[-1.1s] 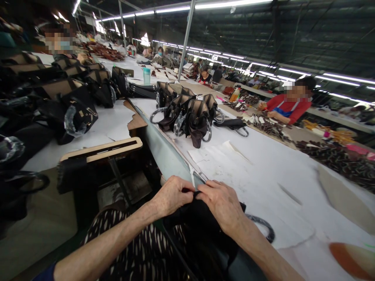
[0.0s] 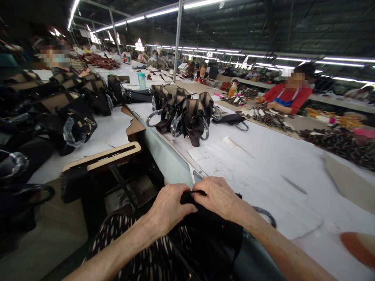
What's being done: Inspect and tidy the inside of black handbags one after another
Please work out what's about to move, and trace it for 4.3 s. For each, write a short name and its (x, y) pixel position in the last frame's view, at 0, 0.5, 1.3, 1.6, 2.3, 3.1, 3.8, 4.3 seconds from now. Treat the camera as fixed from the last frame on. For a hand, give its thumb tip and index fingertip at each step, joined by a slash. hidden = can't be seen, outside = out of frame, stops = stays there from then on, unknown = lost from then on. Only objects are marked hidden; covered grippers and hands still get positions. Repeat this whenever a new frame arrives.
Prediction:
black handbag with plastic-wrapped handles: (206, 238) (206, 232) (206, 227) (215, 231) (229, 254) (204, 255) (195, 260) (186, 262)
left hand: (192, 206)/(192, 201) (189, 198)/(191, 199) (192, 194)/(192, 192) (197, 195)/(198, 191) (204, 213)/(197, 179) (185, 215)/(194, 212) (189, 221)/(194, 220) (183, 227)/(189, 211)
right hand: (196, 193)/(199, 201) (209, 192)/(209, 194) (210, 192)/(215, 197) (219, 195)/(223, 201) (219, 210)/(226, 214) (222, 217)/(226, 220) (204, 213)/(215, 223) (194, 216)/(204, 225)

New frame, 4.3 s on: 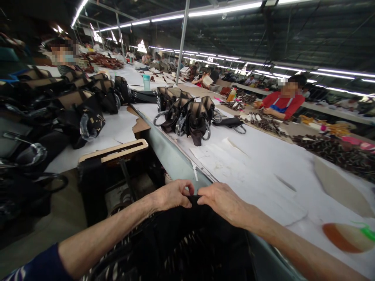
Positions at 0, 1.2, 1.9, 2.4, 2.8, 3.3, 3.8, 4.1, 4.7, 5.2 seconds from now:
black handbag with plastic-wrapped handles: (193, 236) (187, 231) (187, 232) (190, 232) (189, 234) (190, 230) (187, 229) (188, 229) stops
left hand: (191, 208)/(195, 197) (182, 196)/(186, 199) (181, 198)/(186, 200) (184, 200)/(188, 201) (181, 200)/(186, 201) (186, 197)/(189, 196) (175, 196)/(176, 199) (170, 204)/(174, 202) (169, 200)/(175, 201) (174, 197)/(179, 198)
right hand: (200, 201)/(207, 208) (196, 197)/(205, 198) (191, 199)/(201, 201) (192, 200)/(200, 203) (189, 201)/(199, 204) (190, 196)/(200, 198) (188, 197)/(194, 203) (188, 197)/(196, 201) (187, 197)/(196, 199) (190, 193)/(195, 196)

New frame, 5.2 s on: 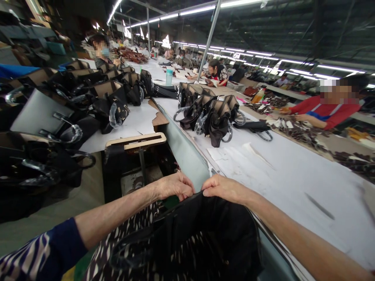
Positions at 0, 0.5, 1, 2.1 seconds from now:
left hand: (190, 195)/(196, 198) (179, 189)/(177, 196) (177, 203)/(182, 198) (186, 192)/(171, 201)
right hand: (207, 195)/(212, 200) (208, 191)/(216, 195) (212, 197)/(219, 203) (205, 190)/(216, 198)

